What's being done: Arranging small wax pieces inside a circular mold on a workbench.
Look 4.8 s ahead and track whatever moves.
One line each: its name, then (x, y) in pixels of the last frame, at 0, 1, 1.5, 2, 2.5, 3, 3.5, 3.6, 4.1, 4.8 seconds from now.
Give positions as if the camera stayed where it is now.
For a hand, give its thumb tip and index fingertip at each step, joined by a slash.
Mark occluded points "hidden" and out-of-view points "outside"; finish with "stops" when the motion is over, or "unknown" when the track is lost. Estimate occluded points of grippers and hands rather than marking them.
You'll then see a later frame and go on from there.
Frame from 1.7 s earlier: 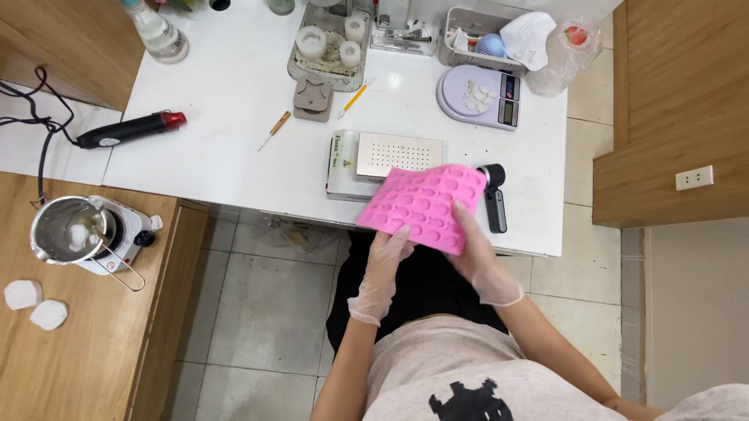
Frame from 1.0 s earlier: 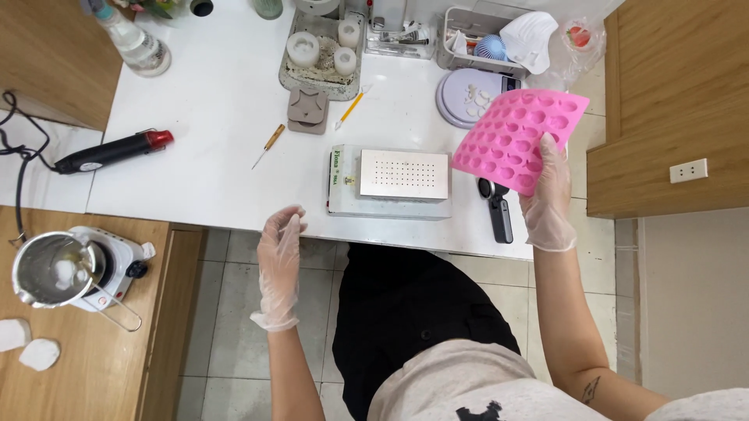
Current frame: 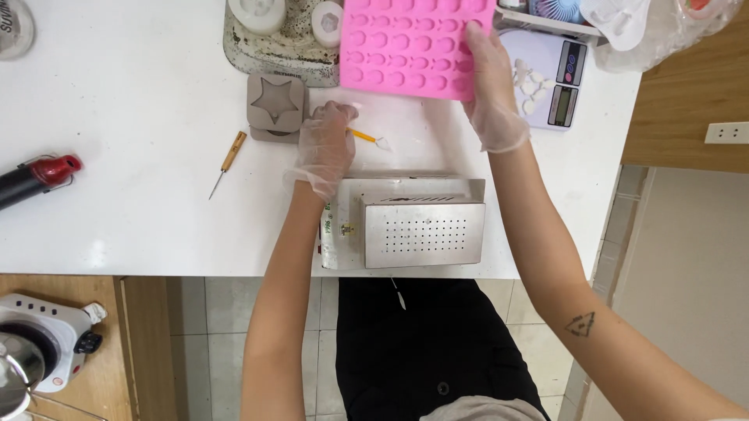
pink silicone mold tray: (415, 42) (421, 98) stops
yellow sculpting tool: (360, 136) (371, 164) stops
gray star mold: (276, 103) (268, 116) (339, 240) (275, 224) (286, 182) (295, 170) stops
gray oval ring mold: (275, 134) (343, 197) (395, 245) (443, 273) (447, 248) stops
small white wax piece: hidden hidden (563, 174) (563, 174) (563, 174) hidden hidden hidden hidden (523, 132)
left hand: (348, 131)/(353, 115) (288, 106)/(250, 79) (368, 249)/(370, 186) (270, 202)/(263, 194) (285, 182)/(244, 162) (324, 270)/(306, 248) (334, 287)/(317, 265) (334, 288)/(318, 266) (336, 292)/(318, 268) (342, 292)/(322, 269)
right hand: (473, 26)/(459, 20) (448, 109)/(459, 61) (421, 233)/(408, 207) (437, 257)/(428, 235) (513, 188)/(521, 165) (497, 136)/(523, 116) (499, 129)/(517, 109) (500, 130)/(518, 110) (507, 131)/(520, 121) (508, 130)/(523, 125)

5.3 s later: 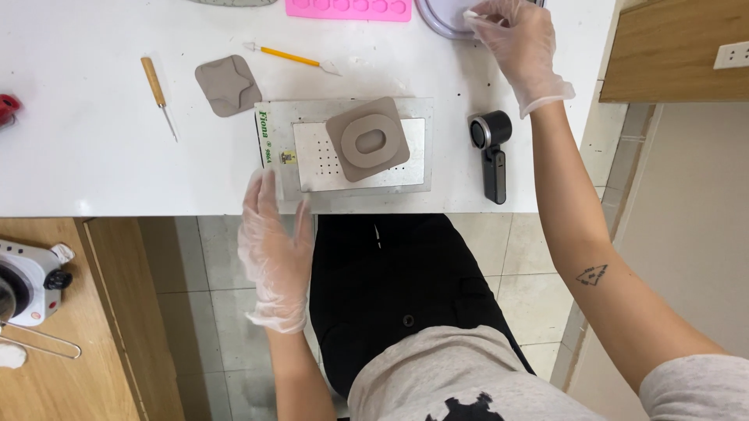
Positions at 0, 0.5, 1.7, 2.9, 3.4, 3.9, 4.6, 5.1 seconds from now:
gray oval ring mold: (367, 139) (365, 142) (370, 154) (378, 147) (378, 145) (380, 149) (377, 155) (375, 159)
small white wax piece: (470, 15) (356, 131) (361, 146) stops
small white wax piece: hidden hidden hidden hidden hidden hidden (394, 127) (383, 140)
left hand: (305, 200)/(267, 171) (389, 171)/(324, 114) (384, 178)/(340, 124) (383, 169)/(350, 121) (384, 168)/(349, 121) (385, 169)/(350, 122) (371, 160)/(352, 127) (369, 165)/(353, 133)
right hand: (470, 20)/(474, 18) (366, 128)/(359, 114) (381, 151)/(362, 127) (469, 33)/(503, 12) (518, 34)/(514, 12) (533, 33)/(520, 12) (401, 129)/(397, 107) (389, 136)/(385, 120)

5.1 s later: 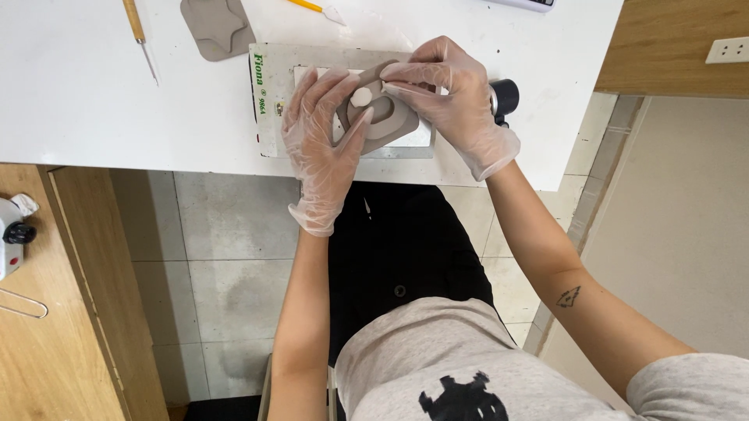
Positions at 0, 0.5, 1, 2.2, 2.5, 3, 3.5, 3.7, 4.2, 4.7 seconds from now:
gray oval ring mold: (377, 109) (377, 109) (377, 107) (377, 107) (375, 99) (368, 76) stops
small white wax piece: (362, 97) (361, 98) (363, 95) (363, 94) (360, 71) stops
small white wax piece: (387, 85) (391, 88) (386, 89) (385, 88) (382, 64) stops
left hand: (368, 120)/(354, 80) (369, 111)/(357, 85) (371, 105)/(357, 85) (371, 106)/(353, 82) (382, 116)/(342, 69) (340, 156)/(290, 124) (328, 190)/(283, 163) (330, 196)/(286, 169) (326, 197)/(284, 169) (320, 182)/(284, 154)
right hand: (390, 91)/(388, 71) (396, 101)/(393, 74) (390, 98)/(389, 76) (390, 100)/(390, 75) (408, 89)/(405, 61) (472, 107)/(458, 98) (461, 122)/(450, 109) (458, 126)/(446, 111) (477, 97)/(471, 81) outside

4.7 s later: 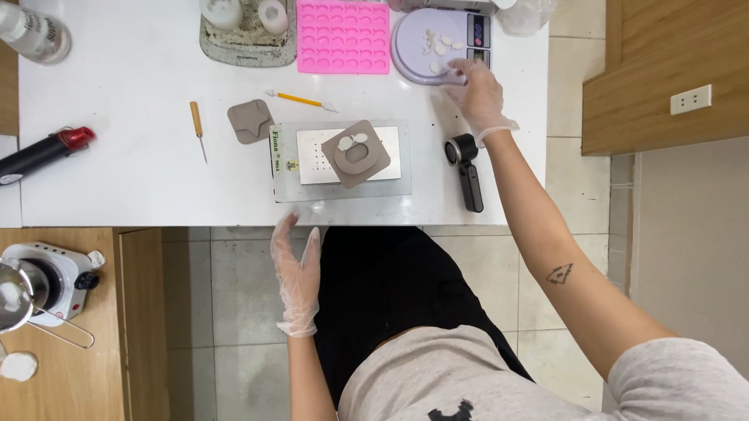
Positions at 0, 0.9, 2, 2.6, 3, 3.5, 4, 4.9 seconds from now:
small white wax piece: (435, 67) (434, 66) (378, 152) (371, 159) (371, 163) (370, 157) stops
left hand: (316, 233)/(291, 215) (330, 215)/(307, 188) (335, 233)/(317, 207) stops
right hand: (445, 90)/(451, 68) (431, 68)/(430, 67) (385, 147)/(385, 141) (379, 158)/(379, 152) (375, 174)/(378, 157) (372, 169)/(378, 152) (372, 165)/(377, 149) (393, 150)/(399, 135)

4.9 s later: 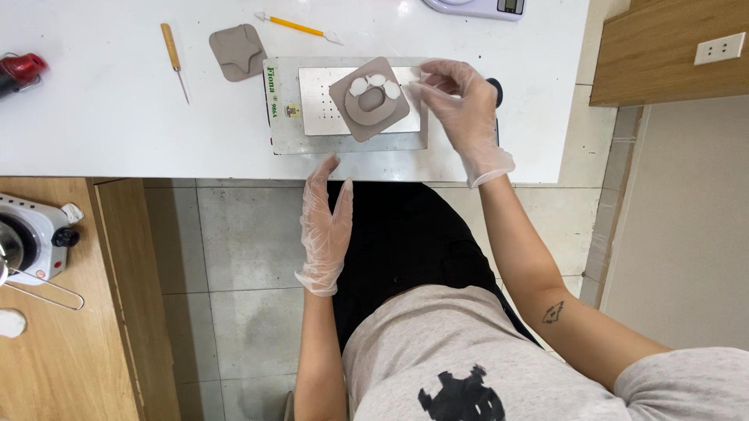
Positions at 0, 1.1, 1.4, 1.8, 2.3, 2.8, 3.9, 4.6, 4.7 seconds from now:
small white wax piece: hidden hidden hidden outside (401, 119) (380, 122) (387, 136) (387, 112) (387, 112)
left hand: (349, 185)/(331, 157) (352, 168)/(336, 142) (354, 167)/(338, 142) (353, 168)/(337, 142) (351, 172)/(334, 145) (340, 177)/(325, 150) (387, 143)/(382, 120) (383, 123)/(378, 107) (382, 124)/(379, 107)
right hand: (417, 89)/(425, 70) outside outside (495, 1)/outside (401, 132)/(403, 113) (382, 144)/(373, 126) (398, 141)/(399, 128) (390, 145)/(384, 139) (391, 143)/(385, 137)

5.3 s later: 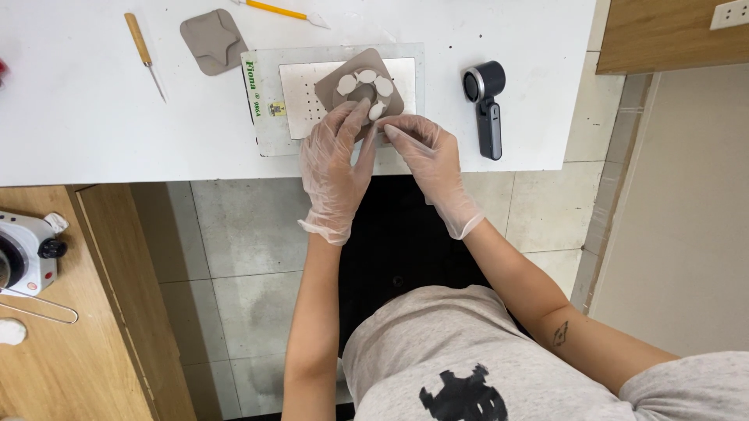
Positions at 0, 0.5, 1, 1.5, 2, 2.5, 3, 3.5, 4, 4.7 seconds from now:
small white wax piece: hidden hidden hidden hidden hidden hidden outside (462, 20) (369, 180) (350, 116)
left hand: (372, 130)/(366, 99) (374, 123)/(367, 100) (374, 122)/(365, 103) (374, 120)/(365, 102) (373, 135)/(345, 105) (341, 159)/(315, 138) (343, 159)/(322, 136) (351, 165)/(338, 142) (355, 175)/(366, 166) (355, 123)/(345, 105)
right hand: (391, 131)/(384, 123) (409, 116)/(401, 109) (410, 103)/(398, 100) (407, 104)/(397, 100) (455, 39)/(453, 24) outside outside (462, 20)/(468, 10) (380, 190)/(376, 176) (396, 116)/(395, 89)

